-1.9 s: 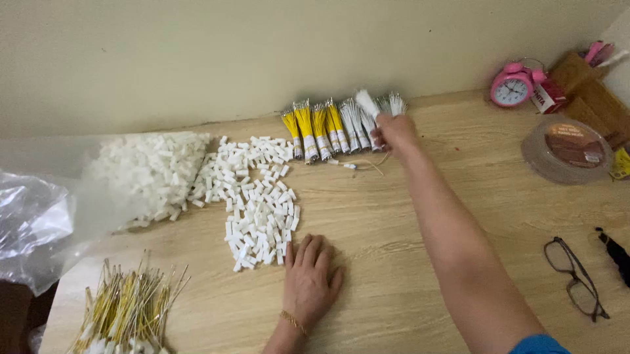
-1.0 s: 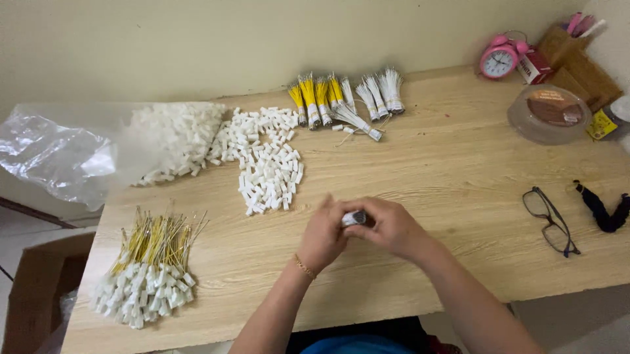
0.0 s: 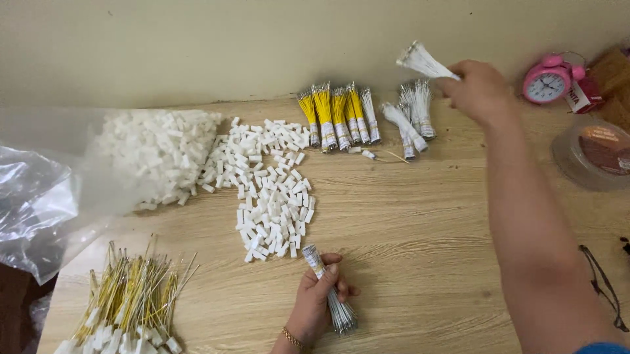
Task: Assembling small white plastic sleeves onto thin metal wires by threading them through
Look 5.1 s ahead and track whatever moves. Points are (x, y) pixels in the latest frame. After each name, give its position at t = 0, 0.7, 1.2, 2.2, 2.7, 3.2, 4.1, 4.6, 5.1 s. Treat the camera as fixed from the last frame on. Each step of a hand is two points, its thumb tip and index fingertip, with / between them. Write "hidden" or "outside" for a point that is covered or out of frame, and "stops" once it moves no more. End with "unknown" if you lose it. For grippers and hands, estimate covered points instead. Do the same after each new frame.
bundle of white wires: (330, 289) (331, 295) (332, 292) (331, 293) (331, 292) (335, 290) (364, 331) (359, 322) (351, 303)
paper-wrapped bundle of white wires: (405, 127) (405, 127) (405, 127) (386, 126) (405, 70) (386, 111) stops
paper-wrapped bundle of white wires: (435, 67) (453, 143) (420, 84) (424, 116) stops
printed white paper wrapper: (314, 261) (317, 266) (315, 263) (316, 264) (317, 264) (321, 260) (369, 291) (370, 294) (364, 288)
left hand: (337, 269)/(339, 260) (341, 273)/(341, 264) (339, 272)/(340, 263) (339, 272)/(341, 263) (340, 271)/(341, 264) (326, 263)/(337, 254) (373, 315)/(366, 274) (368, 319)/(363, 278) (358, 308)/(354, 284)
right hand: (438, 82)/(441, 77) (464, 150)/(477, 160) (418, 106)/(423, 101) (395, 149)/(406, 143) (399, 94)/(403, 85) (377, 129)/(396, 104) (380, 310)/(381, 313) (374, 312)/(380, 310) (387, 320)/(384, 311)

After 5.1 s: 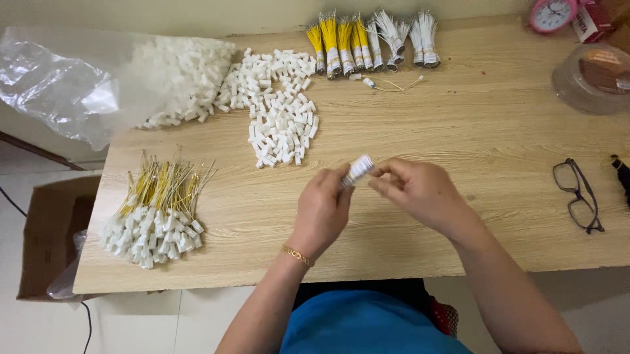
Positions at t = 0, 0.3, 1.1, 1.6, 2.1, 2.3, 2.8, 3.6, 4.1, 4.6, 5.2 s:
bundle of white wires: (346, 183) (347, 190) (358, 190) (361, 197) (357, 192) (367, 207) (376, 202) (371, 205) (359, 192) (380, 175) (379, 171)
printed white paper wrapper: (358, 170) (357, 164) (376, 179) (382, 187) (370, 164) (379, 175) (380, 173) (381, 180) (492, 146) hidden hidden
left hand: (352, 187)/(350, 167) (353, 184)/(354, 164) (369, 196)/(370, 174) (376, 204)/(379, 180) (367, 179)/(370, 171) (377, 190)/(383, 184) (388, 195)/(390, 182) (381, 201)/(382, 210) (366, 204)/(361, 195) (378, 180)/(379, 171) (304, 166)/(289, 140)
right hand: (374, 185)/(373, 182) (387, 162)/(385, 168) (387, 153)/(383, 151) (397, 140)/(396, 142) (422, 179)/(422, 176) (470, 149)/(465, 150) (594, 121)/(606, 107) (391, 179)/(396, 164) (504, 150)/(507, 149) unknown

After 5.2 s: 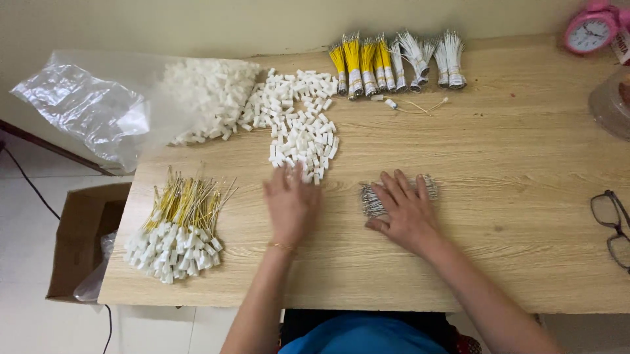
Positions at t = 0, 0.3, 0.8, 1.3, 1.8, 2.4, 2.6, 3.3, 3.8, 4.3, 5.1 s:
bundle of white wires: (399, 196) (408, 186) (432, 181) stops
pile of white plastic sleeves: (304, 145) (304, 145) (304, 146) (298, 147) (302, 166) (303, 176) stops
small bunch of white wires: hidden hidden hidden hidden hidden hidden hidden hidden (435, 161) (495, 129) (428, 193)
left hand: (323, 189)/(308, 163) (295, 172)/(270, 154) (298, 153)/(270, 137) (294, 137)/(274, 119) (297, 157)/(285, 140) (362, 237)/(366, 212) (389, 258)/(395, 234) (434, 239)/(429, 194) (438, 240)/(426, 197) (449, 228)/(430, 181) (365, 241)/(370, 219)
right hand: (364, 224)/(373, 187) (384, 202)/(382, 177) (357, 160)/(367, 135) (296, 128)/(303, 115) (298, 153)/(301, 140) (419, 172)/(418, 159) (418, 174)/(418, 162) (423, 174)/(424, 165) (431, 165)/(431, 161) (486, 128)/(480, 133) (370, 268)/(355, 255)

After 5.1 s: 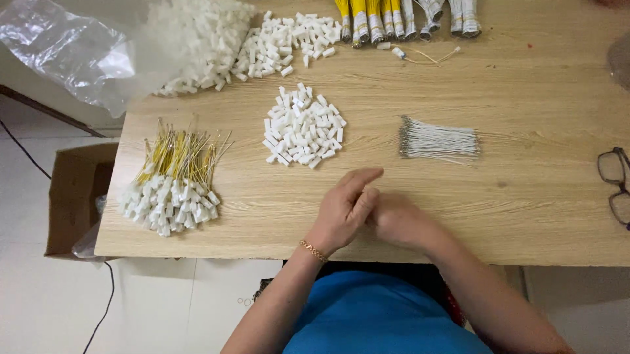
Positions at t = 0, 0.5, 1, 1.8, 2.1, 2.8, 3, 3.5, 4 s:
small bunch of white wires: (438, 143) (391, 184) (398, 185) (394, 177) (399, 174) (395, 181) (392, 183) (390, 181) (377, 185)
left hand: (372, 187)/(378, 166) (328, 159)/(328, 156) (338, 163)/(344, 154) (361, 168)/(366, 169) (354, 167)/(361, 161) (350, 174)/(351, 157) (350, 176)/(354, 159) (348, 176)/(352, 160) (354, 179)/(358, 167)
right hand: (374, 218)/(358, 206) (381, 184)/(384, 187) (381, 172)/(388, 181) (374, 175)/(378, 172) (380, 173)/(383, 170) (375, 181)/(383, 173) (373, 183)/(379, 176) (378, 186)/(382, 176) (371, 189)/(374, 181)

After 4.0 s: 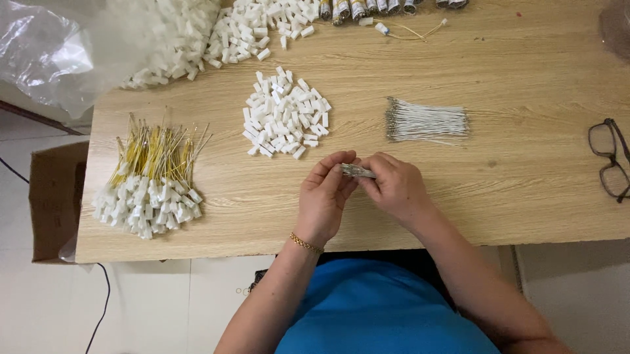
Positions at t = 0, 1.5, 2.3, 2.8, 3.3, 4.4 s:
small bunch of white wires: (365, 173) (420, 155) (384, 159) (376, 169) (380, 171) (373, 167)
small white plastic sleeve: (341, 169) (325, 181) stops
left hand: (340, 168)/(344, 155) (305, 161)/(298, 153) (328, 164)/(337, 161) (342, 165)/(347, 169) (324, 156)/(337, 163) (326, 158)/(335, 164)
right hand: (358, 178)/(361, 169) (410, 137)/(400, 140) (360, 160)/(363, 160) (356, 170)/(357, 166) (359, 172)/(364, 168) (360, 170)/(363, 174)

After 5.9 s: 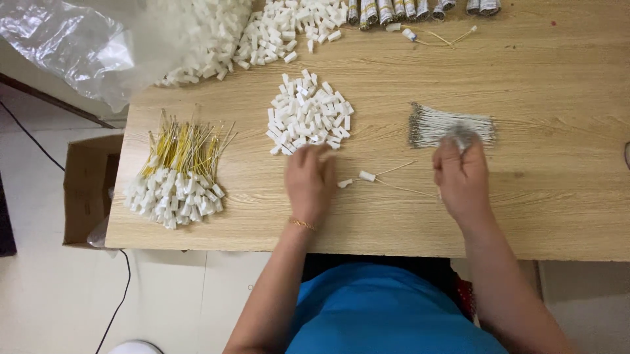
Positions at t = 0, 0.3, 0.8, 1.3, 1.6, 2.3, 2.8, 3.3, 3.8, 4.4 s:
small bunch of white wires: (458, 150) (416, 164) (397, 168) (399, 168) (403, 169) (400, 175) (393, 177) (387, 172) (462, 152) (528, 156)
small white plastic sleeve: hidden hidden hidden (370, 173) (371, 172) (365, 169) (368, 172) (370, 169) (363, 162) (351, 166)
left hand: (332, 158)/(326, 146) (319, 148)/(316, 142) (357, 164)/(357, 157) (364, 167)/(369, 167) (363, 166)/(367, 165) (357, 164)/(364, 164) (361, 167)/(365, 165) (363, 165)/(366, 165) (359, 160)/(362, 156) (359, 167)/(357, 159)
right hand: (446, 139)/(440, 144) (396, 157)/(398, 162) (378, 168)/(381, 173) (380, 165)/(384, 173) (381, 169)/(384, 170) (380, 175)/(387, 175) (378, 178)/(381, 172) (380, 176)/(384, 175) (447, 138)/(440, 143) (516, 144)/(513, 140)

